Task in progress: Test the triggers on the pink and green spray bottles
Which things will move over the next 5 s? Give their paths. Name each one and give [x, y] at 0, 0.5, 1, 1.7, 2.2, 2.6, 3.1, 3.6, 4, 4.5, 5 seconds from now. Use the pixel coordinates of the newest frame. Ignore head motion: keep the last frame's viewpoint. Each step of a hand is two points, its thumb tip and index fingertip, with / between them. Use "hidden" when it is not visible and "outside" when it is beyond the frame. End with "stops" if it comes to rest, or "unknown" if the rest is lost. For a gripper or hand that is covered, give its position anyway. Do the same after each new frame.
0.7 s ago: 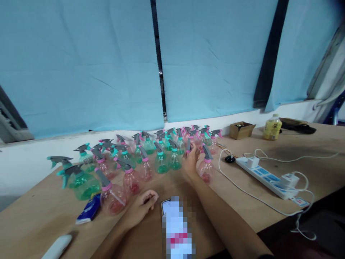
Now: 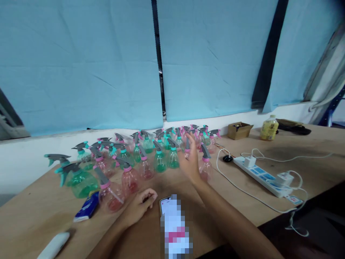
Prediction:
pink spray bottle: [205, 166] [201, 167] [173, 177] [166, 176] [165, 177] [166, 178] [166, 178] [166, 177] [166, 177] [194, 174] [199, 164]
right hand: [181, 149]/[186, 134] [199, 152]/[201, 144] [167, 166]/[163, 163] [162, 167]/[154, 165] [161, 167]/[154, 165] [161, 167]/[153, 166] [161, 166]/[156, 167] [161, 166]/[157, 167] [161, 167]/[158, 169] [190, 163]/[188, 159] [196, 161]/[201, 148]

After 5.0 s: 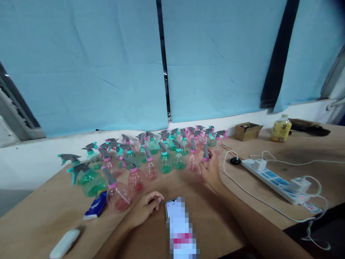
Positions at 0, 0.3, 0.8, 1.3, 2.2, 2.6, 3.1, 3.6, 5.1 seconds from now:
pink spray bottle: [118, 194] [118, 194] [118, 194] [133, 192] [158, 189] [172, 178] [173, 178] [173, 177] [169, 169]
left hand: [163, 197]/[164, 201] [163, 197]/[163, 201] [148, 193]/[149, 188] unknown
right hand: [202, 162]/[207, 149] [204, 166]/[209, 156] [182, 186]/[177, 186] [185, 186]/[177, 180] [164, 193]/[164, 168] [162, 169]/[160, 162] [166, 170]/[159, 168] stops

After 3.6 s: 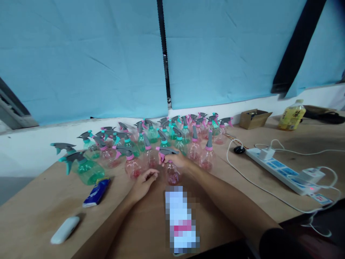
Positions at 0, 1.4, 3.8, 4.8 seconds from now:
pink spray bottle: [172, 168] [169, 161] [115, 195] [115, 195]
pink spray bottle: [133, 165] [133, 165] [130, 169] [167, 169]
left hand: [157, 174]/[159, 174] [156, 174]/[160, 175] [156, 187]/[159, 184] [158, 188]/[154, 200]
right hand: [166, 160]/[158, 160] [166, 160]/[156, 159] [121, 158]/[122, 160] [163, 151]/[165, 149]

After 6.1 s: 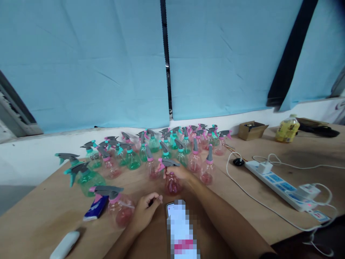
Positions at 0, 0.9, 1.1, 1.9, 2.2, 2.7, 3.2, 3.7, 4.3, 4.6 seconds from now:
pink spray bottle: [172, 180] [171, 180] [170, 179] [169, 180] [168, 180] [149, 184] [133, 186] [128, 182] stops
pink spray bottle: [152, 166] [152, 166] [152, 166] [152, 166] [152, 166] [152, 166] [152, 166] [152, 166] [150, 172] [159, 177]
left hand: [161, 196]/[160, 206] [162, 196]/[161, 207] [164, 198]/[162, 208] [165, 198]/[162, 210] [165, 199]/[163, 209] [165, 203]/[163, 214] [157, 194]/[158, 200] [155, 190]/[155, 187] [153, 190]/[151, 193] [157, 194]/[150, 203]
right hand: [167, 172]/[161, 171] [166, 172]/[161, 171] [167, 172]/[162, 172] [164, 172]/[161, 170] [164, 172]/[161, 164] [141, 177]/[136, 168] [131, 182]/[133, 179] [146, 171]/[141, 162] [149, 166]/[152, 150] [151, 165]/[150, 160]

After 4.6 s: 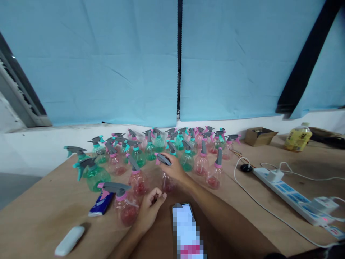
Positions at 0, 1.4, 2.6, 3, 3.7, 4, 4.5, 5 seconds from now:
pink spray bottle: [168, 176] [176, 179] [175, 179] [167, 177] [153, 168] stops
green spray bottle: [173, 153] [173, 153] [173, 153] [173, 153] [173, 153] [173, 153] [175, 165] [179, 174]
left hand: [165, 193]/[157, 203] [170, 198]/[165, 207] [172, 198]/[166, 208] [170, 195]/[170, 203] stops
right hand: [160, 163]/[158, 158] [172, 172]/[166, 171] [169, 172]/[165, 171] [160, 170]/[158, 159] [151, 167]/[157, 152] [168, 152]/[171, 141] [171, 156]/[173, 145] [171, 163]/[166, 160]

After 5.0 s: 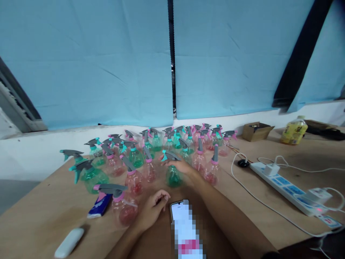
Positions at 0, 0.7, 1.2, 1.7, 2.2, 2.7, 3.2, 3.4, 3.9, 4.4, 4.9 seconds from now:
green spray bottle: [173, 173] [176, 176] [176, 177] [176, 177] [176, 177] [173, 175] [166, 166] stops
green spray bottle: [185, 155] [185, 155] [185, 155] [185, 155] [185, 155] [185, 155] [185, 155] [185, 155] [185, 155] [184, 157] [183, 162]
right hand: [167, 162]/[163, 159] [171, 167]/[165, 165] [171, 168]/[165, 166] [170, 167]/[165, 166] [170, 167]/[165, 166] [168, 163]/[166, 158] [164, 162]/[165, 151] [163, 161]/[165, 151] [166, 161]/[174, 146] [182, 147]/[186, 138] [179, 151]/[179, 144]

